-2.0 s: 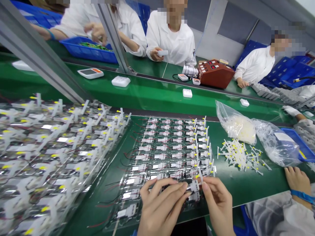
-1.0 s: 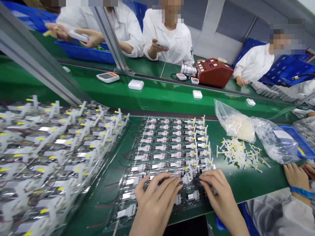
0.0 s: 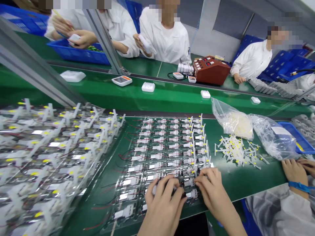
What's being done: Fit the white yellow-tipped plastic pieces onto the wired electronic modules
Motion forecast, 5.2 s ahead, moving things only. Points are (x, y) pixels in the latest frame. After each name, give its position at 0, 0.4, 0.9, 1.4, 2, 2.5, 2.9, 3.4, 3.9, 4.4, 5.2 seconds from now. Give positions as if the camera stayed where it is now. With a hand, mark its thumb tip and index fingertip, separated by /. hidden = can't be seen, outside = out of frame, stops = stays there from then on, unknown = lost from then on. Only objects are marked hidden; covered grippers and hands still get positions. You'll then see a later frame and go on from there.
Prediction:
wired electronic module: (191, 194) (191, 194) (191, 194) (181, 199) (184, 201) (187, 199) (190, 200) (192, 203) (194, 203) (194, 205) (195, 207)
white yellow-tipped plastic piece: hidden hidden hidden (233, 161) (203, 180) (204, 192) (202, 189) (202, 188) (201, 188) (199, 189) (197, 193)
left hand: (181, 194)/(183, 194) (178, 201)/(180, 202) (176, 201)/(179, 204) (166, 191)/(172, 204) (178, 203)/(169, 207) (180, 204)/(175, 205) (183, 205)/(180, 205) (185, 207)/(182, 208) (186, 208)/(185, 211) (188, 209)/(186, 212) (189, 209)/(185, 215)
right hand: (200, 182)/(195, 184) (200, 184)/(195, 181) (229, 158)/(229, 157) (229, 159)/(229, 160) (206, 180)/(206, 181) (203, 180)/(203, 185) (201, 176)/(200, 186) (200, 176)/(199, 186) (199, 177)/(200, 188) (198, 179)/(198, 190) (196, 181)/(195, 194)

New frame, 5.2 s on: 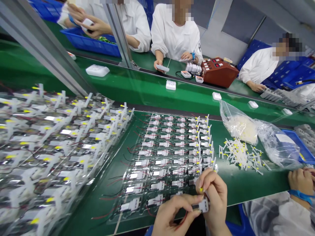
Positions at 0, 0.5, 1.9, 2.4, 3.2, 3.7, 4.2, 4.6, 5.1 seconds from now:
wired electronic module: (201, 206) (201, 207) (195, 196) (195, 194) (195, 194) hidden hidden hidden hidden
white yellow-tipped plastic piece: hidden hidden hidden hidden hidden hidden (214, 134) (216, 123) (214, 124)
left hand: (197, 208)/(193, 213) (199, 207)/(193, 211) (197, 208)/(202, 197) outside unknown
right hand: (205, 181)/(204, 194) (201, 185)/(200, 196) (215, 200)/(210, 205) (222, 205)/(214, 203) (232, 164)/(229, 161) (218, 147)/(221, 152) (217, 134)/(215, 137) (219, 124)/(218, 124) (217, 127)/(217, 122)

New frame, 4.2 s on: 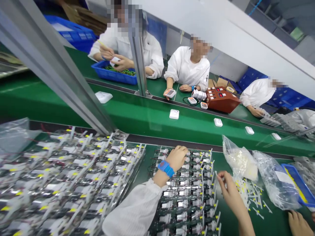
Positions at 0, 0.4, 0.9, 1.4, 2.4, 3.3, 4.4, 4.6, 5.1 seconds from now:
wired electronic module: hidden hidden (188, 154) (196, 158) (200, 170) (196, 175) (196, 168) (188, 151) (186, 153)
white yellow-tipped plastic piece: (217, 174) (219, 163) (217, 164) (211, 167) (204, 171) (203, 174) (204, 167) (192, 147) (190, 151)
left hand: (185, 156)/(189, 154) (184, 156)/(186, 154) (186, 155)/(185, 155) (193, 160)/(195, 155) (199, 172)/(199, 170) (195, 177)/(196, 175) (194, 169)/(194, 168) (185, 151)/(185, 150) (182, 153)/(185, 150)
right hand: (219, 176)/(217, 177) (222, 164)/(221, 164) (220, 167)/(220, 162) (211, 170)/(209, 169) (207, 175)/(200, 176) (203, 177)/(199, 182) (205, 173)/(204, 171) (207, 172)/(205, 170) (206, 172)/(203, 174)

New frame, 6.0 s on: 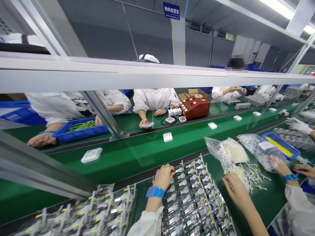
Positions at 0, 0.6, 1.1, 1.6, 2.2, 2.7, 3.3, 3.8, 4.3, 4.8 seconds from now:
wired electronic module: (181, 176) (181, 176) (181, 176) (181, 176) (181, 176) (179, 170) (192, 173) (193, 174) stops
white yellow-tipped plastic piece: hidden hidden (205, 168) (198, 167) (196, 171) (193, 168) (198, 170) stops
left hand: (173, 172)/(175, 173) (169, 172)/(177, 162) (171, 173)/(172, 182) (174, 176)/(179, 179) (180, 180)/(178, 178) (177, 174)/(177, 174) (190, 175)/(189, 176) (191, 176)/(189, 178) (192, 175)/(191, 179) (192, 173)/(192, 179)
right hand: (225, 180)/(223, 182) (223, 182)/(225, 185) (208, 172)/(204, 172) (202, 169)/(197, 168) (199, 172)/(194, 172) (196, 171)/(194, 173) (199, 170)/(200, 170) (199, 170)/(201, 172) (200, 171)/(201, 172) (202, 168)/(199, 171)

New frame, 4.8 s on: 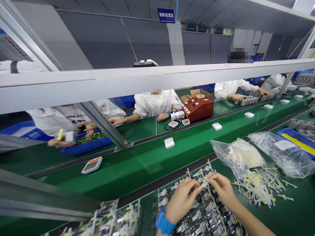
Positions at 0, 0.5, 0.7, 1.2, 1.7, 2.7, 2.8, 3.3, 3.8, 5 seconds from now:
wired electronic module: (203, 186) (204, 186) (204, 185) (200, 183) (185, 182) (187, 185) stops
white yellow-tipped plastic piece: (207, 181) (207, 181) (207, 181) (204, 178) (189, 175) (190, 179) stops
wired electronic module: (189, 195) (189, 195) (189, 195) (189, 195) (189, 195) (189, 195) (189, 195) hidden hidden (204, 202)
left hand: (200, 186)/(200, 192) (201, 185)/(201, 194) (200, 185)/(201, 194) (199, 188)/(198, 186) (178, 188)/(178, 189) (180, 195)/(185, 188) (178, 196)/(184, 188) (187, 204)/(189, 199) (189, 198)/(189, 192) (204, 204)/(208, 206)
right hand: (210, 179)/(208, 183) (211, 180)/(208, 184) (211, 180)/(208, 184) (208, 177)/(207, 182) (213, 173)/(211, 177) (213, 173)/(212, 178) (214, 174)/(213, 179) (230, 193)/(229, 197) (237, 185)/(235, 182) (208, 191)/(207, 187)

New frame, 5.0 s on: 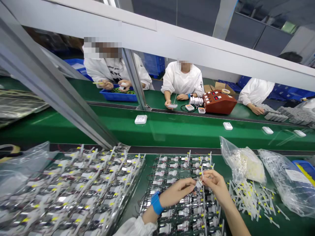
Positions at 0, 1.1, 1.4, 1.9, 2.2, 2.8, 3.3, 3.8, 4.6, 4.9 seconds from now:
wired electronic module: (197, 184) (196, 181) (196, 181) (184, 172) stops
white yellow-tipped plastic piece: (202, 177) (201, 177) (200, 177) (188, 168) stops
white yellow-tipped plastic piece: hidden hidden hidden hidden hidden hidden hidden (216, 178) (202, 171) (196, 179)
left hand: (196, 186)/(198, 190) (194, 183)/(195, 187) (194, 182)/(196, 187) (183, 173)/(184, 174) (182, 173)/(184, 172) (179, 177)/(185, 173) (178, 182)/(181, 182) (180, 185)/(182, 182) (182, 181)/(179, 186) (184, 182)/(182, 190)
right hand: (204, 178)/(203, 174) (202, 177)/(207, 178) (202, 177)/(206, 178) (207, 175)/(208, 175) (209, 175)/(209, 176) (219, 186)/(218, 187) (229, 190)/(232, 191) (217, 182)/(218, 184) (203, 174)/(202, 175) (196, 182)/(196, 184)

